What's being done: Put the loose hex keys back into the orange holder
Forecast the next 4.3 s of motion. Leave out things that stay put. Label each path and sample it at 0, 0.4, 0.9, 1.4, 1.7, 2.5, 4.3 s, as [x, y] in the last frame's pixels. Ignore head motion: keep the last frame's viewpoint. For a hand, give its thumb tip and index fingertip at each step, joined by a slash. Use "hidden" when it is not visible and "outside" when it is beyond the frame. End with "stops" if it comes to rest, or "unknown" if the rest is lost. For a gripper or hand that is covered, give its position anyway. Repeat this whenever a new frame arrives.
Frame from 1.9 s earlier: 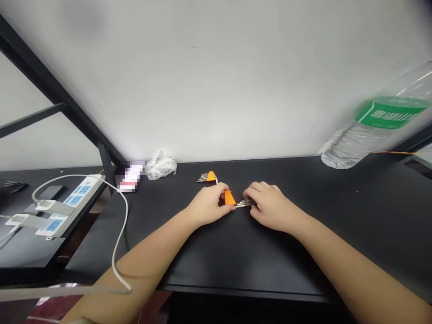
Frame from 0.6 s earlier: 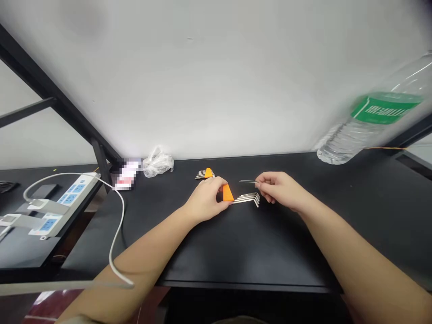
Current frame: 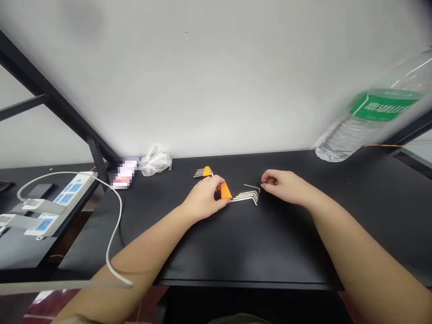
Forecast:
long silver hex key: hidden hidden [238, 203] [242, 189] [243, 189] [239, 196] hidden
right hand: [264, 187]/[264, 187] [254, 197]/[250, 195] [253, 204]/[251, 207] [257, 191]/[253, 194] [257, 190]/[250, 193] [245, 197]/[243, 196] [262, 189]/[252, 184]

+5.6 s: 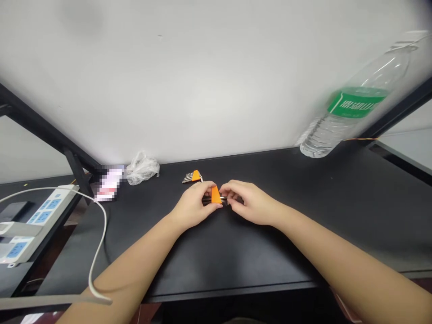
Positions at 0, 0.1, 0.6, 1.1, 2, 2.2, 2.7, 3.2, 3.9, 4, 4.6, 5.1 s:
medium silver hex key: hidden hidden [231, 197] [223, 193] hidden hidden hidden hidden hidden hidden hidden hidden
medium silver hex key: hidden hidden hidden hidden hidden [232, 197] [223, 192] [222, 195] hidden hidden hidden hidden
right hand: [232, 201]/[221, 198] [232, 201]/[222, 196] [241, 199]/[242, 202] [235, 197]/[230, 198] [241, 194]/[238, 195] [245, 197]/[245, 199] [237, 193]/[232, 196] [231, 198]/[221, 197] [227, 197]/[224, 203] [228, 194]/[225, 197] [244, 190]/[240, 190] [243, 199]/[244, 201]

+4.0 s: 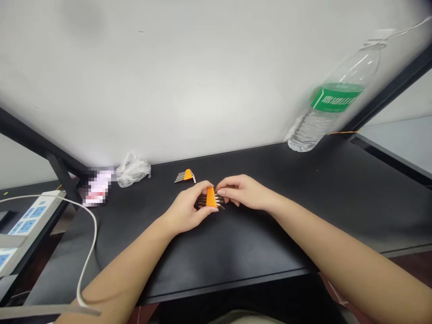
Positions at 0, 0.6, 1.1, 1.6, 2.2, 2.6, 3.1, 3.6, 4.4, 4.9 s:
small silver hex key: hidden [230, 186] [226, 193] [216, 192] hidden hidden hidden hidden hidden hidden
small silver hex key: hidden hidden hidden hidden hidden [231, 183] [224, 191] [218, 192] hidden hidden
right hand: [220, 191]/[217, 195] [236, 187]/[232, 186] [235, 195]/[236, 197] [228, 193]/[222, 196] [230, 189]/[226, 188] [239, 184]/[236, 185] [233, 195]/[232, 198] [228, 194]/[224, 197] [233, 184]/[227, 181] [235, 194]/[235, 196]

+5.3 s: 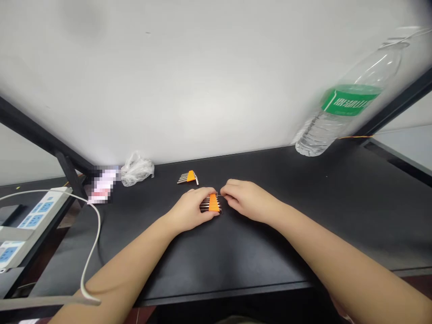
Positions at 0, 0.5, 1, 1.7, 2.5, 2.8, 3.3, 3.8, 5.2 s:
orange hex key holder: [213, 203] [216, 203] [216, 204] [218, 204] [238, 172] [238, 166] stops
orange hex key holder: [191, 176] [191, 176] [191, 176] [191, 176] [192, 178] [196, 186] [209, 194] [214, 199] [204, 196]
bunch of silver hex keys: hidden hidden hidden hidden hidden hidden hidden [207, 201] [227, 186]
left hand: [217, 214]/[218, 196] [218, 215]/[219, 198] [219, 214]/[219, 199] [220, 214]/[224, 194] [196, 187]/[194, 169] [198, 192]/[197, 175] [212, 206]/[213, 182] [217, 209]/[213, 185] [211, 203]/[204, 202]
right hand: [230, 198]/[226, 200] [231, 198]/[226, 201] [231, 199]/[227, 202] [221, 196]/[218, 195] [242, 172]/[239, 163] [240, 179]/[235, 169] [219, 205]/[207, 186] [222, 200]/[217, 202] [236, 184]/[223, 178]

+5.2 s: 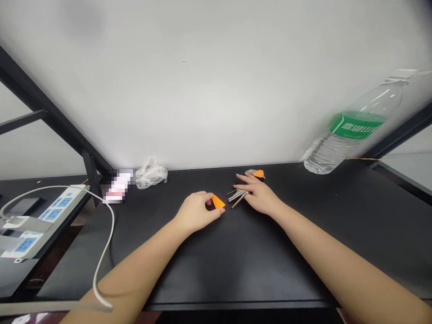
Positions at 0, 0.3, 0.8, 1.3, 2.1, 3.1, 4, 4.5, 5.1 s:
right hand: [247, 194]/[234, 188] [245, 196]/[233, 187] [243, 199]/[235, 187] [241, 200]/[236, 186] [241, 202]/[232, 191] [240, 210]/[232, 196] [239, 211]/[234, 190] [239, 208]/[236, 195] [242, 209]/[237, 196]

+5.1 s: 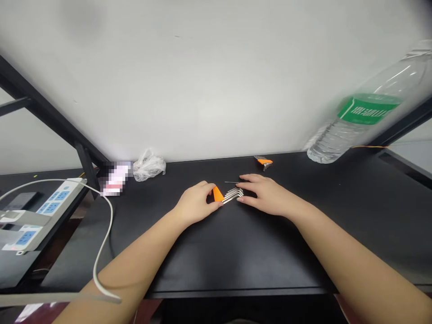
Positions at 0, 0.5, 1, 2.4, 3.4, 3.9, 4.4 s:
bunch of silver hex keys: [233, 193] [232, 194] [240, 183] stops
large silver hex key: hidden hidden hidden [234, 189] [232, 200] stops
left hand: [221, 204]/[218, 196] [221, 203]/[219, 195] [222, 203]/[218, 194] [217, 202]/[216, 191] [226, 206]/[225, 193] stops
right hand: [241, 199]/[236, 186] [242, 201]/[236, 186] [246, 191]/[238, 186] [246, 193]/[245, 195] unknown

